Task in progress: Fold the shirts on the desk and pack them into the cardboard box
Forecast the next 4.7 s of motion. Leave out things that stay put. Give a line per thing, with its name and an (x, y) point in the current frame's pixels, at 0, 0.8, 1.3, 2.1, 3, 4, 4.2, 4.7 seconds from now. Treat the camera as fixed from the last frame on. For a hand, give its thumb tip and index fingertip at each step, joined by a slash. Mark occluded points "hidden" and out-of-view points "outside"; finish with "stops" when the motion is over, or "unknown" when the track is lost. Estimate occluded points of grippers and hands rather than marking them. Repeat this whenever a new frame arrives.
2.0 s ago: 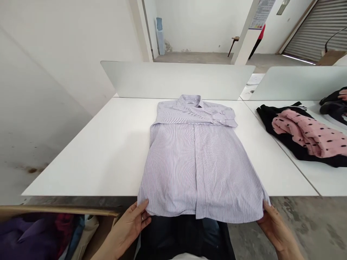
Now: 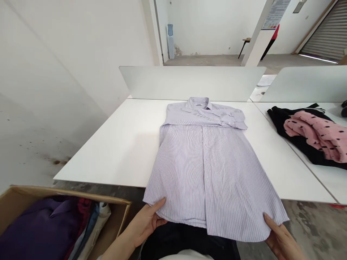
lavender striped button-up shirt: (206, 160) (207, 131) (203, 124) (201, 122) (200, 122) (203, 124) stops
left hand: (168, 198)/(166, 197) (166, 129)/(173, 129) (171, 97)/(176, 99) (166, 117)/(165, 116) (161, 137)/(160, 138) stops
right hand: (263, 214)/(263, 207) (286, 124)/(276, 132) (233, 97)/(229, 98) (240, 119)/(239, 120) (246, 139)/(244, 140) (252, 142)/(251, 142) (254, 139)/(254, 141) (251, 144)/(252, 145)

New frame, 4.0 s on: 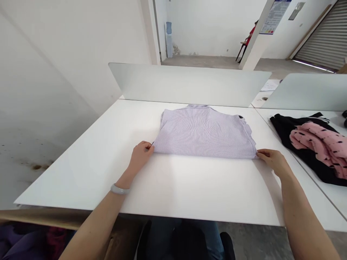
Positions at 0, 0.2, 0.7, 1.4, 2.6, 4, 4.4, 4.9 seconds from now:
lavender striped button-up shirt: (204, 134) (204, 133) (204, 133) (205, 136) (207, 139) (206, 142) (206, 140) (198, 137)
left hand: (153, 147)/(152, 152) (153, 146)/(152, 151) (155, 147)/(152, 152) (153, 145)/(150, 154) (155, 146)/(152, 154) (205, 127)/(201, 123) (205, 148)/(204, 140) (205, 163)/(206, 154)
right hand: (256, 155)/(255, 154) (259, 152)/(259, 154) (257, 158)/(257, 158) (263, 156)/(260, 160) (252, 135)/(252, 137) (249, 138)/(247, 136) (248, 141)/(245, 138) (232, 114)/(232, 113)

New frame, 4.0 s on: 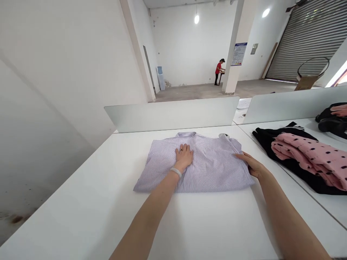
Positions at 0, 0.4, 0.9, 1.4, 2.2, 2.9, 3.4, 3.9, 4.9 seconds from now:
lavender striped button-up shirt: (195, 165) (194, 163) (183, 162) (162, 164) (166, 165) (166, 168) (165, 169) (166, 169) (182, 187)
left hand: (192, 150)/(189, 146) (193, 173)/(192, 164) (193, 189)/(195, 178) (187, 215)/(185, 194) (167, 217)/(170, 204) unknown
right hand: (234, 156)/(232, 154) (233, 159)/(231, 156) (208, 138)/(209, 137) unknown

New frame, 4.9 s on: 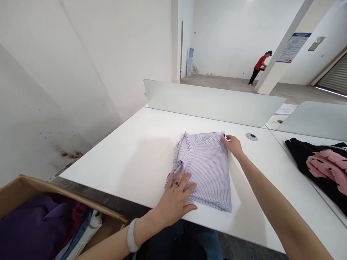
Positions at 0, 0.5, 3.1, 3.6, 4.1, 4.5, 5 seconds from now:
lavender striped button-up shirt: (203, 168) (204, 167) (197, 194) (163, 207) outside hidden outside
left hand: (196, 209)/(197, 188) (194, 212)/(195, 187) (148, 199)/(158, 192) (144, 203)/(148, 182) outside unknown
right hand: (221, 139)/(224, 138) (222, 139)/(225, 136) (226, 171)/(222, 172) unknown

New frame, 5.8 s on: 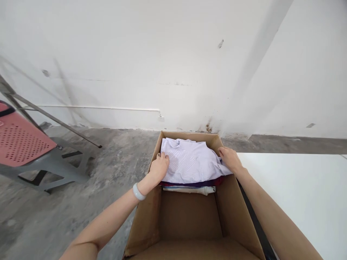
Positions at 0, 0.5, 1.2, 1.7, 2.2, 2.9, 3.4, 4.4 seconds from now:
left hand: (164, 162)/(167, 159) (251, 198)/(259, 187) unknown
right hand: (221, 152)/(218, 154) (306, 211)/(295, 208) unknown

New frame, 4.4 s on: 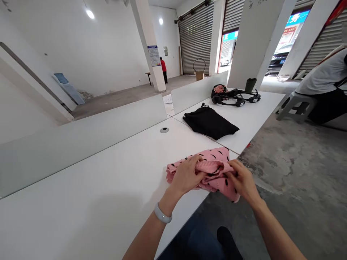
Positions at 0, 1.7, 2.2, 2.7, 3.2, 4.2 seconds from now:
pink sweater with black dashes: (209, 172) (132, 120) (115, 163) (98, 205) (145, 197) (143, 196)
right hand: (226, 170)/(221, 168) outside/(225, 19) unknown

